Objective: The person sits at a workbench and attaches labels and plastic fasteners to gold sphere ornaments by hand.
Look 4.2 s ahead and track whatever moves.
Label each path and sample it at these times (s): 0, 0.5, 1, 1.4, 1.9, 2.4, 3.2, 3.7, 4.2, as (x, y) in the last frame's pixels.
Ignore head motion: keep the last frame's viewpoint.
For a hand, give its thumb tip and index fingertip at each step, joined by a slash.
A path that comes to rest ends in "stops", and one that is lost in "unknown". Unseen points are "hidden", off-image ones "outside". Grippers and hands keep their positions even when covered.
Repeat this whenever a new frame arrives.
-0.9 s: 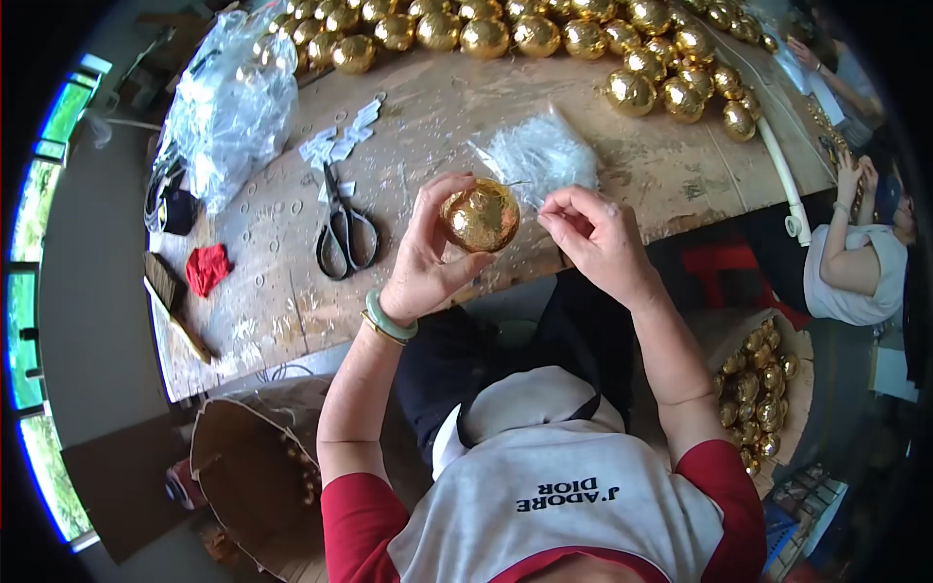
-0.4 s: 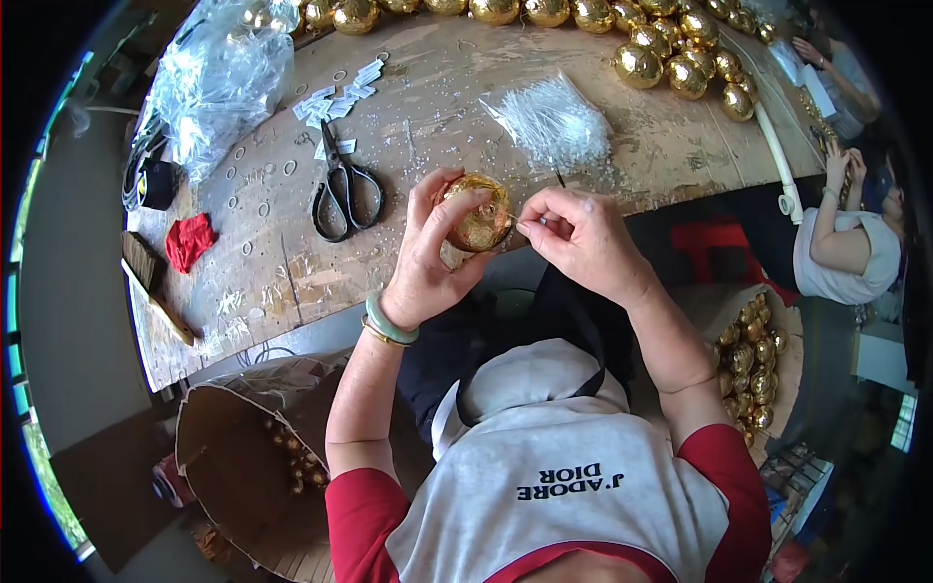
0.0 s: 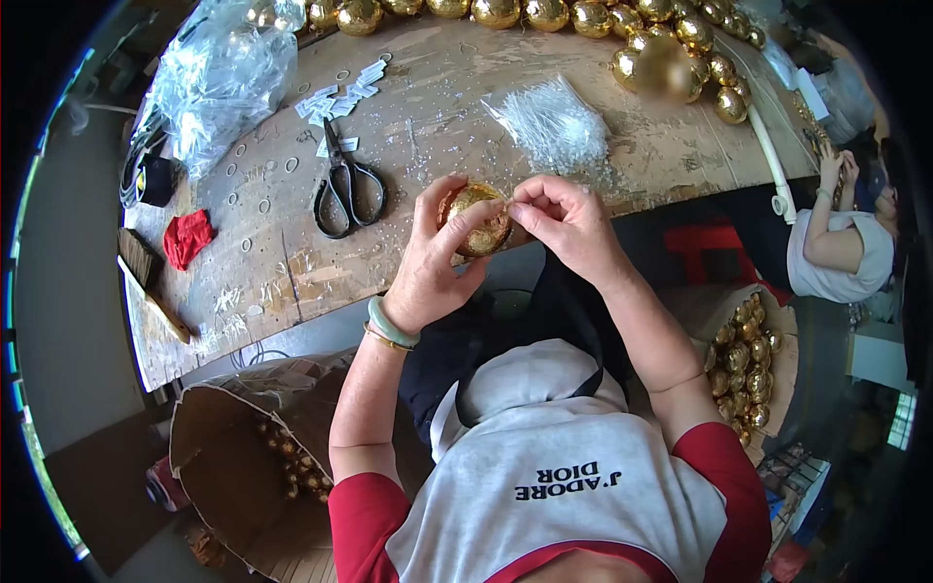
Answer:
gold sphere ornament: (475, 220) (479, 221) (493, 213) (516, 214) (520, 214) (514, 211) stops
clear plastic fastener with small label: (506, 204) (502, 189) (507, 182) (512, 173) hidden hidden hidden hidden hidden
left hand: (479, 259)/(500, 206) (489, 214)/(490, 181) (454, 172)/(458, 171) (485, 186)/(494, 184) (496, 197)/(496, 197) (485, 204)/(475, 192) (496, 207)/(485, 197) (496, 207)/(485, 198) (501, 216)/(492, 213)
right hand: (516, 208)/(515, 208) (510, 202)/(509, 201) (531, 214)/(542, 209) (541, 194)/(541, 190) (531, 204)/(543, 195) (523, 205)/(528, 199) (529, 217)/(535, 205) (524, 215)/(527, 207) (522, 223)/(531, 216)

